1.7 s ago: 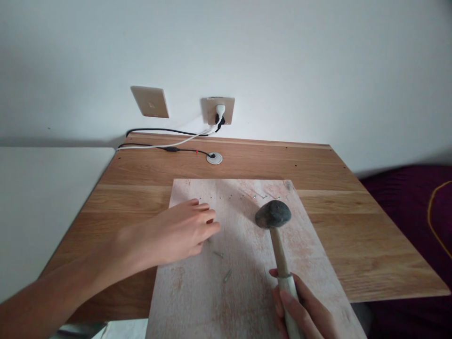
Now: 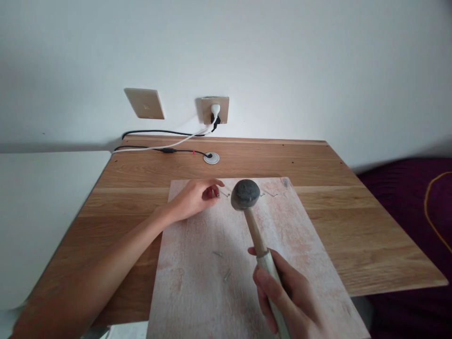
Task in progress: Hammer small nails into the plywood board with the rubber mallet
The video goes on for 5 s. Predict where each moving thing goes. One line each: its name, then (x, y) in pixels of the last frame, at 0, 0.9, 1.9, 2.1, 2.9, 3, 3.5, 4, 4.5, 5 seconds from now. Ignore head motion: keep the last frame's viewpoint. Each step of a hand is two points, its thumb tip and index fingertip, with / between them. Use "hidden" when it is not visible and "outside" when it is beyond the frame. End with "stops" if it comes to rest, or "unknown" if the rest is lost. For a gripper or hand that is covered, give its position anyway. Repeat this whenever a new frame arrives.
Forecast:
rubber mallet with wooden handle: (259, 245) (241, 232) hidden hidden (249, 232) (247, 232) (246, 231) (241, 233) (244, 234) (247, 233)
left hand: (217, 197)/(224, 190) (215, 199)/(221, 195) (215, 197)/(219, 185) (218, 200)/(224, 188) (219, 197)/(222, 195) (218, 197)/(220, 197) (216, 196)/(218, 195) (214, 197)/(217, 194) (216, 197)/(217, 196) (217, 197)/(215, 197)
right hand: (258, 257)/(247, 251) (235, 245)/(235, 239) unknown

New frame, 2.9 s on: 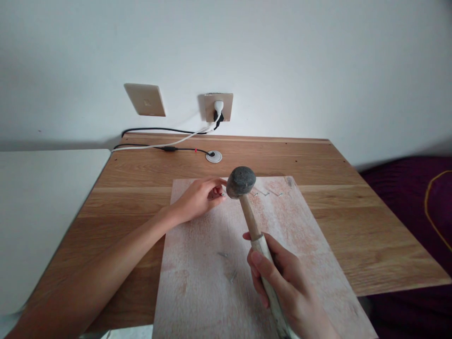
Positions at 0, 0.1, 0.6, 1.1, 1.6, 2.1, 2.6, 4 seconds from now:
rubber mallet with wooden handle: (256, 233) (254, 233) (252, 231) (247, 234) (250, 235) (254, 233) (252, 235) (245, 238)
left hand: (222, 197)/(226, 194) (221, 196)/(224, 196) (219, 195)/(221, 194) (218, 196)/(221, 193) (219, 197)/(221, 195) (221, 196)/(219, 197) stops
right hand: (252, 247)/(245, 238) (250, 245)/(244, 238) (248, 246)/(242, 236) (244, 246)/(238, 239) (246, 247)/(241, 240) (249, 246)/(244, 238) (248, 246)/(242, 240) (242, 249)/(237, 246)

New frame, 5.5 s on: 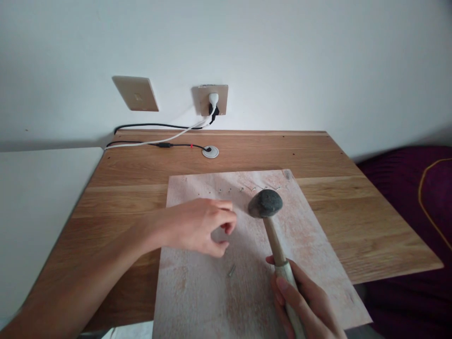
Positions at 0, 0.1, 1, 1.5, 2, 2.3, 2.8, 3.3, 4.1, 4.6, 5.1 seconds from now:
rubber mallet with wooden handle: hidden hidden (277, 255) (278, 256) (277, 256) (277, 256) (256, 242) (235, 236) (233, 235) (234, 238) (275, 257)
left hand: (222, 239)/(222, 233) (218, 251)/(219, 245) (208, 186)/(207, 186) (210, 191)/(208, 191) (210, 192)/(210, 194) (210, 192)/(212, 193) (208, 192)/(215, 181) (204, 196)/(213, 183) (205, 194)/(215, 177) (206, 194)/(215, 174) (207, 206)/(215, 193)

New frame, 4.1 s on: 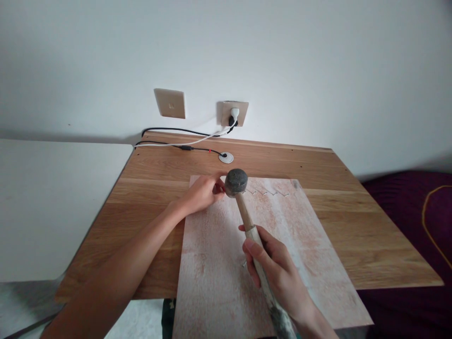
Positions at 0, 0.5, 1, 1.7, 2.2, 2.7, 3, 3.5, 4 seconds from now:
rubber mallet with wooden handle: (251, 228) (251, 231) (281, 252) (272, 253) (272, 252) (275, 252) (278, 249) (235, 228) (236, 227)
small metal nail: (244, 263) (244, 263) (244, 263) (227, 216) (217, 191) (217, 191) (218, 193) hidden hidden
left hand: (221, 194)/(232, 180) (222, 194)/(232, 177) (226, 202)/(235, 191) (248, 254)/(246, 256) (218, 191)/(221, 192) (214, 192)/(219, 193) (217, 193)/(221, 194) (210, 194)/(217, 179) (210, 193)/(217, 181)
right hand: (245, 236)/(239, 231) (248, 238)/(241, 234) (286, 260)/(274, 257) (286, 261)/(271, 255) (287, 261)/(271, 255) (285, 259)/(271, 254) (285, 255)/(273, 250) (236, 237)/(229, 233) (234, 237)/(227, 233)

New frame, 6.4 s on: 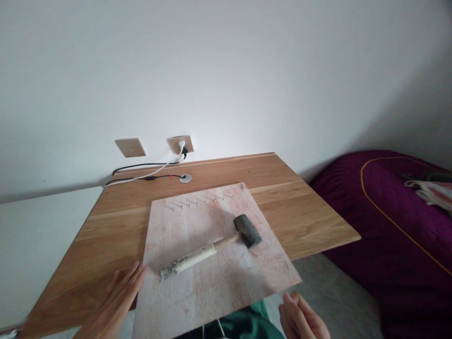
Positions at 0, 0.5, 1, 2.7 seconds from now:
pale plywood board: (208, 249) (208, 249) (208, 249) (272, 204)
left hand: (131, 338)/(137, 278) (209, 286)/(208, 237) (248, 262)/(235, 215) (208, 200)/(209, 196)

